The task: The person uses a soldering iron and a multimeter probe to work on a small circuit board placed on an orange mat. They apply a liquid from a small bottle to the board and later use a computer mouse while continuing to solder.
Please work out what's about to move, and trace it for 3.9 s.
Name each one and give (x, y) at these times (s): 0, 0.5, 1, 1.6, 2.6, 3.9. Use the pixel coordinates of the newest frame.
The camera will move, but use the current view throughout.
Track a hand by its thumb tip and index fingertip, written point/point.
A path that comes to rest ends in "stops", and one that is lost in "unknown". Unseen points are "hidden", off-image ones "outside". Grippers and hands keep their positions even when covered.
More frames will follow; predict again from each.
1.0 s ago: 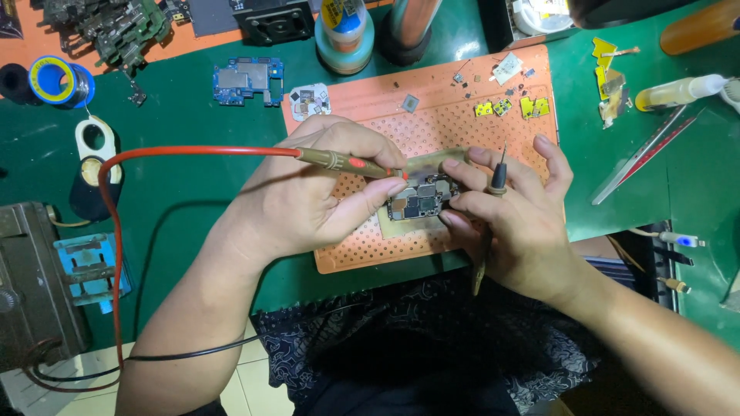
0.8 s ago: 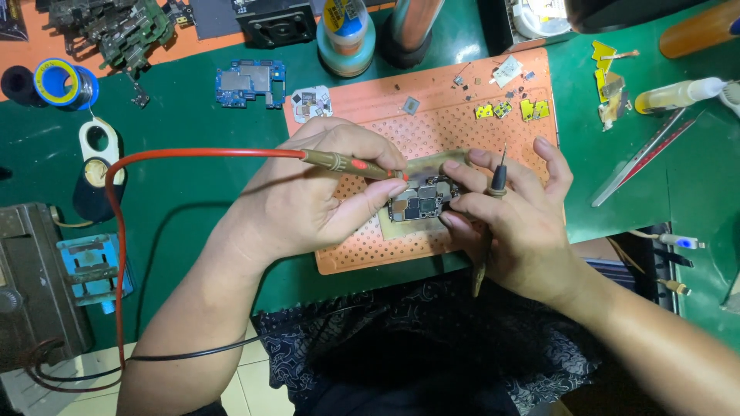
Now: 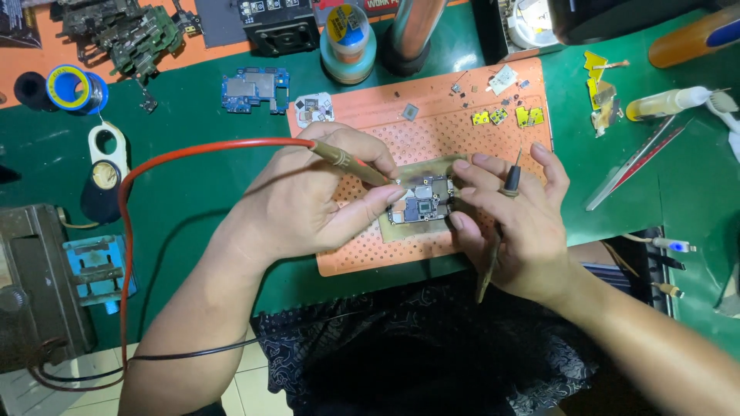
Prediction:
red-lead multimeter probe: (350, 164) (346, 218) outside (209, 355) (247, 354) hidden
black-lead multimeter probe: (498, 231) (540, 286) outside (206, 371) (253, 357) hidden
small dark phone circuit board: (420, 200) (427, 211) (427, 211) (424, 211) (428, 209) (449, 219)
left hand: (396, 192)/(387, 169) (404, 250)/(409, 229) outside (225, 369)/(218, 375) (261, 371)/(250, 391) (417, 209)/(429, 200)
right hand: (458, 209)/(466, 196) (502, 258)/(499, 200) outside/(421, 371) (456, 229)/(453, 187) (453, 232)/(458, 186) (480, 241)/(488, 200)

